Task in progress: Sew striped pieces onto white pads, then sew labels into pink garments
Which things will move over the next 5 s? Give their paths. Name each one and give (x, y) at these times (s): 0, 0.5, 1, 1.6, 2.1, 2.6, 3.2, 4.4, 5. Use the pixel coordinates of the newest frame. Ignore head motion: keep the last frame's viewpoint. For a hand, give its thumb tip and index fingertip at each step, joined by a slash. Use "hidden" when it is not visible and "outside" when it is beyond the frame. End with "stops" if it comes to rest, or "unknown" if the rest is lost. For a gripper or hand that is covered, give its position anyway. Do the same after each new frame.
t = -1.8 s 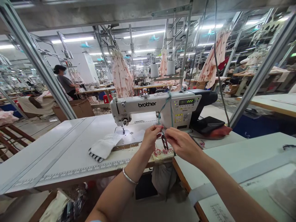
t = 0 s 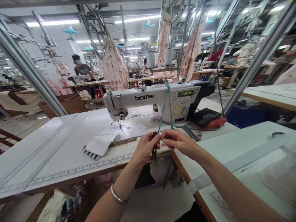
red and black thread snips: (154, 150) (153, 144) (160, 154) (157, 153) (154, 155) (154, 151) (154, 162) (154, 147) (155, 156)
left hand: (162, 134)/(159, 139) (165, 138)/(161, 141) (172, 143)/(167, 151) (169, 145)/(166, 148) (164, 146)/(161, 154) (162, 148)/(159, 152) (159, 151)/(161, 160) (154, 151)/(147, 156) (159, 146)/(160, 150)
right hand: (161, 142)/(165, 143) (160, 130)/(159, 133) (162, 129)/(164, 136) (163, 142)/(165, 145) (158, 142)/(160, 144) (156, 145)/(161, 150) (166, 133)/(163, 137) (159, 138)/(155, 143) (162, 139)/(160, 141)

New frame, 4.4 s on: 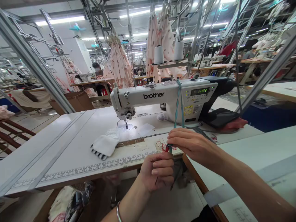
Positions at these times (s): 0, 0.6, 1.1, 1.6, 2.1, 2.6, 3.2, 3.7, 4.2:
red and black thread snips: (167, 152) (169, 162) (167, 161) (165, 161) (163, 151) (169, 148) (186, 144) (194, 141) (194, 150)
white pad with black-striped fleece: (105, 145) (105, 145) (105, 145) (105, 145) (110, 152) (116, 142) (171, 151) (177, 156) (175, 171)
left hand: (168, 156)/(159, 160) (174, 151)/(174, 155) (140, 142)/(140, 141) (94, 141)/(91, 144) (112, 144)/(112, 144) (119, 142)/(116, 143) (158, 135)/(160, 139) (171, 142)/(165, 145) (167, 145)/(167, 147)

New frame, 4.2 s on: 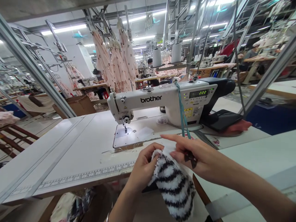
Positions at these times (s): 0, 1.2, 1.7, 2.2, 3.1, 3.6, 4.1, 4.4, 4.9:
red and black thread snips: (191, 158) (192, 167) (181, 167) (183, 157) (195, 142) (173, 144) (165, 144) (162, 144) (171, 142)
white pad with black-striped fleece: (171, 182) (155, 164) (159, 166) (163, 168) (180, 170) (163, 159) (164, 158) (161, 159) (169, 165)
left hand: (163, 153)/(164, 155) (151, 141)/(153, 148) unknown
right hand: (173, 153)/(162, 143) (178, 170)/(165, 142) (171, 168)/(164, 153) (184, 159)/(182, 160) (178, 137)/(192, 149) (185, 145)/(172, 139) (185, 146)/(169, 141) (177, 146)/(165, 141) (183, 148)/(167, 138)

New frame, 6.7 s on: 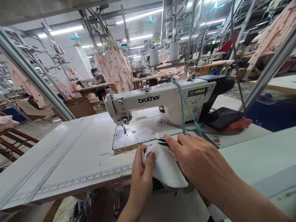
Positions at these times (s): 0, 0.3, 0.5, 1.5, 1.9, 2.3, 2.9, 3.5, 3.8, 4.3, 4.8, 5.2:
red and black thread snips: (165, 142) (164, 142) (169, 138) (182, 169) (184, 158) (196, 146) (167, 146) (166, 146) (163, 147) (173, 155) (192, 147) (191, 143)
white pad with black-striped fleece: (166, 165) (168, 167) (169, 168) (166, 186) (169, 188) (157, 167) (161, 170) (166, 171) (165, 170) (167, 179) (157, 169) (163, 171)
left hand: (153, 152)/(154, 152) (161, 159)/(160, 157) (160, 158)/(161, 156) (161, 155)/(159, 163) (164, 158)/(161, 164) (153, 148)/(150, 154) (160, 151)/(155, 152) (163, 152)/(158, 155) (162, 152)/(157, 156) (167, 161)/(163, 158) (152, 151)/(146, 157) (166, 161)/(159, 159)
right hand: (180, 148)/(167, 140) (180, 147)/(165, 137) (182, 144)/(170, 136) (193, 164)/(173, 160) (190, 158)/(192, 163) (184, 145)/(197, 153) (179, 147)/(167, 142) (178, 150)/(165, 141) (178, 151)/(164, 144) (183, 157)/(160, 143) (197, 151)/(197, 152) (193, 145)/(193, 148)

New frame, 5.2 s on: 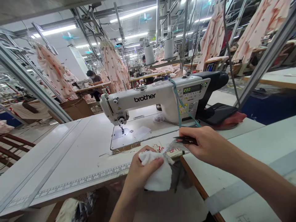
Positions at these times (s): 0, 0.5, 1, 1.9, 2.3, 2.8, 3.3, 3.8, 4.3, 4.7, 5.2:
red and black thread snips: (186, 140) (161, 145) (160, 144) (181, 138) (179, 141) (161, 147) (160, 148) (157, 147) (164, 148) (173, 153) (180, 149)
white pad with black-striped fleece: (160, 169) (154, 166) (158, 166) (158, 168) (161, 167) (153, 165) (152, 166) (153, 165) (155, 164) (154, 166) (156, 172)
left hand: (162, 159)/(156, 157) (151, 149)/(147, 152) (156, 150)/(150, 153) (159, 158)/(155, 161) (162, 158)/(157, 158) (154, 152)/(150, 154) (155, 152)/(149, 156) (155, 151)/(147, 157) (156, 151)/(152, 153) (155, 156)/(153, 160) (160, 155)/(157, 159)
right hand: (188, 142)/(187, 145) (174, 150)/(161, 140) (173, 148)/(160, 139) (178, 142)/(181, 146) (173, 143)/(180, 148) (175, 150)/(166, 148) (175, 150)/(162, 146) (170, 149)/(157, 139) (168, 151)/(163, 145) (180, 155)/(177, 160) (171, 150)/(182, 157)

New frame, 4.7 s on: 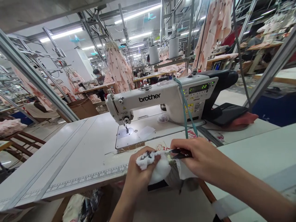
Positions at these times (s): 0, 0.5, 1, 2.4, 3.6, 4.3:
red and black thread snips: (179, 154) (186, 149) (166, 148) (164, 146) (187, 153) (179, 155)
white pad with black-striped fleece: (160, 165) (162, 171) (158, 168) (159, 164) (166, 176) (165, 172)
left hand: (161, 156)/(159, 159) (166, 155)/(163, 159) (157, 152)/(155, 155) (165, 157)/(162, 159) (168, 162)/(164, 166) (165, 160)/(164, 156)
right hand: (186, 155)/(183, 160) (177, 150)/(189, 157) (179, 152)/(166, 144) (181, 150)/(165, 137) (183, 155)/(191, 162) (183, 157)/(179, 161)

